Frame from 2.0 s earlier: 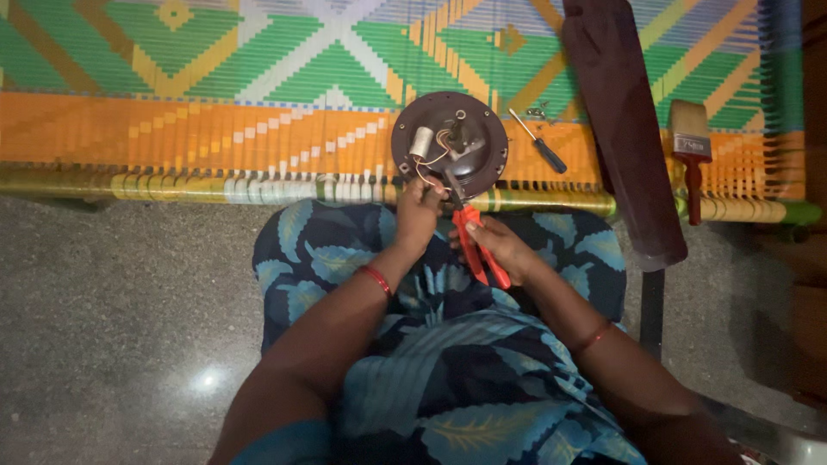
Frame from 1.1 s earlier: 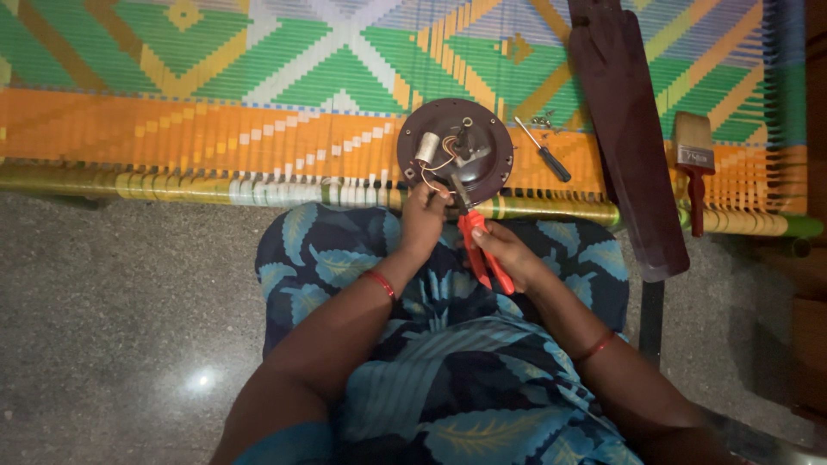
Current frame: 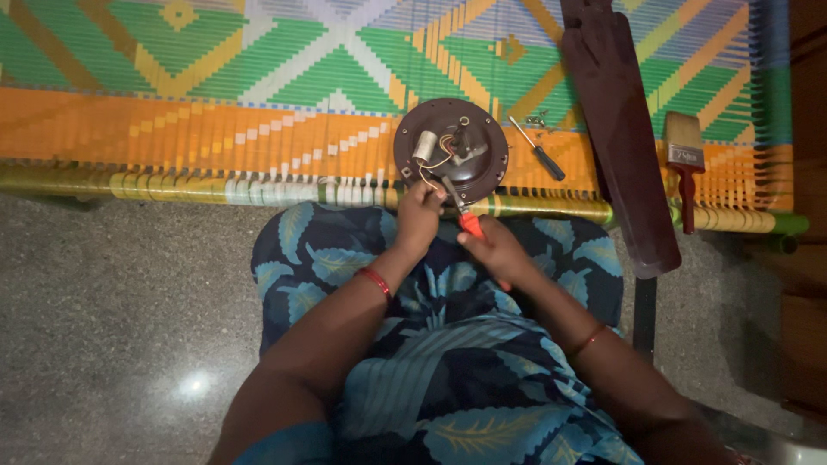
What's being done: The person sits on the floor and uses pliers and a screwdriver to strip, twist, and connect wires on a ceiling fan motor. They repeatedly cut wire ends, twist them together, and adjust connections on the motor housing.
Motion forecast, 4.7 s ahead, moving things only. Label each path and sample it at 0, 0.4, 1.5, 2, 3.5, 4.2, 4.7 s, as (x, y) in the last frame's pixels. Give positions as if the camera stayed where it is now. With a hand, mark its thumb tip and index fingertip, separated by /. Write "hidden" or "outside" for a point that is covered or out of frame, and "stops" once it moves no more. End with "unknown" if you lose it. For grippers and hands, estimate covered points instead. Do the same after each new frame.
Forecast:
right hand: (463, 239)/(470, 229) (469, 229)/(461, 231) (473, 229)/(464, 236) (469, 229)/(463, 236) (474, 226)/(456, 242) (477, 227)/(459, 235) (475, 225)/(459, 234)

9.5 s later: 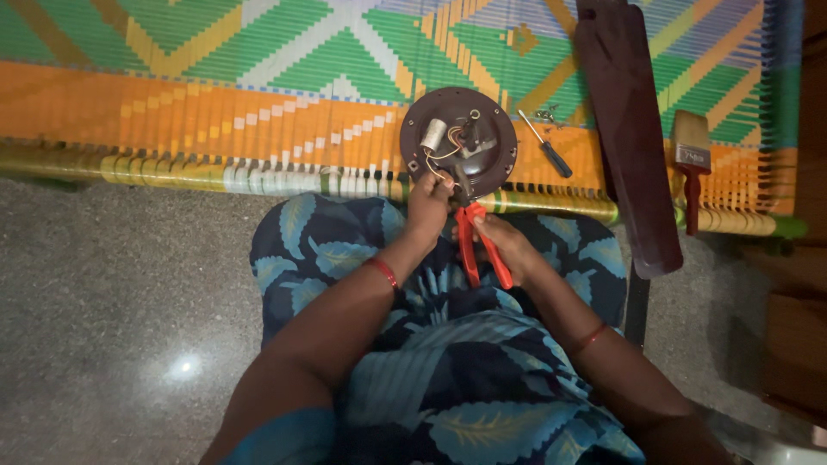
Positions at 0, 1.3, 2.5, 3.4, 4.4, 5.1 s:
red-handled pliers: (473, 222) (473, 212) (470, 221) (468, 238) (504, 231) (513, 224)
right hand: (480, 217)/(461, 221) (464, 226)/(481, 217) (466, 223)/(472, 239) (481, 225)/(463, 233) (507, 222)/(490, 229) (516, 213)/(501, 217)

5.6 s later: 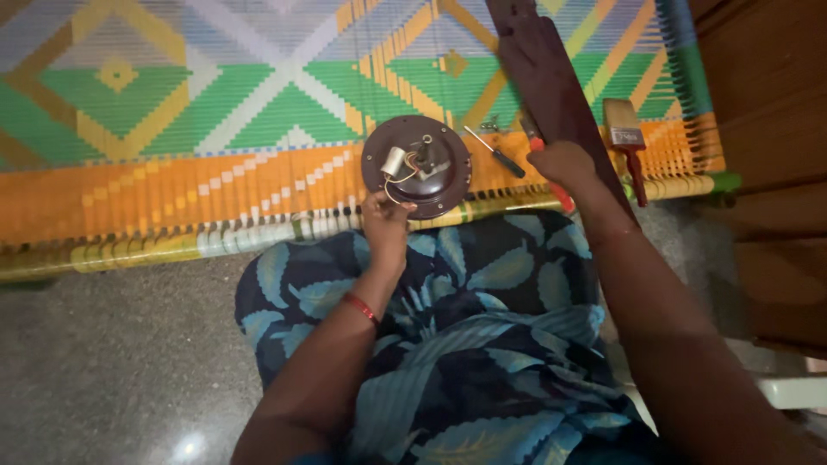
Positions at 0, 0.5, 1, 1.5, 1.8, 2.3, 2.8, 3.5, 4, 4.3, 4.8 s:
red-handled pliers: (539, 150) (537, 154) (521, 134) stops
thin fan motor wires: (395, 201) (401, 184) (419, 189) (420, 184) (423, 192) (425, 194) (423, 193) (429, 193) (427, 197) (423, 191) (426, 198)
left hand: (409, 201)/(394, 193) (414, 195)/(416, 190) (414, 187)/(414, 183) (410, 200)/(417, 186) (417, 192)/(419, 190) (415, 194)/(421, 195) (417, 191)/(419, 193) (421, 191)/(423, 193) (421, 197)/(424, 199) stops
right hand: (534, 158)/(547, 166) (533, 163)/(555, 161) (428, 196)/(427, 188) (430, 210)/(433, 200) (432, 197)/(437, 192) (434, 197)/(434, 194) (434, 199)/(435, 192) (438, 193)/(433, 202) (435, 206)/(438, 200) (432, 216)/(434, 211) (433, 207)/(437, 201)

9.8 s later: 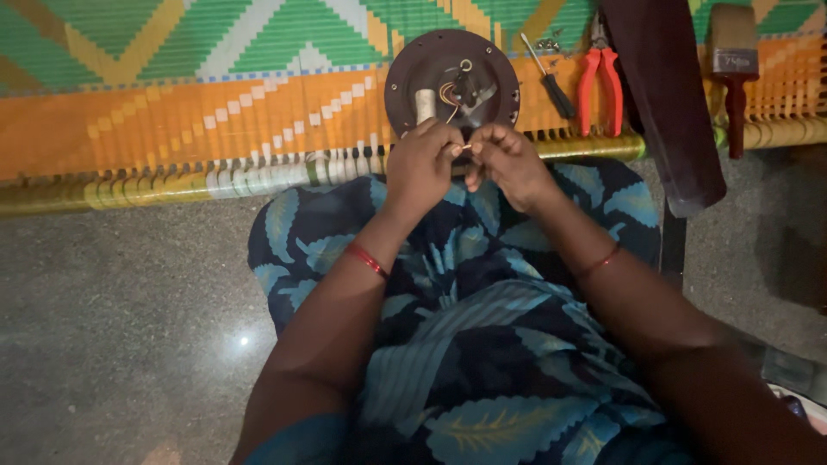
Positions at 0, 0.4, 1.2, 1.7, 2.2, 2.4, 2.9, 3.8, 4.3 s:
thin fan motor wires: (464, 147) (464, 142) (464, 147) (455, 131) (455, 143) (455, 143) (470, 150) stops
right hand: (477, 144)/(474, 147) (470, 149)/(468, 147) (469, 149)/(470, 149) (464, 156)/(468, 146) (500, 131)/(502, 128) (478, 145)/(480, 129) (478, 135)/(474, 144) (474, 152)/(476, 141) (476, 150)/(482, 141)

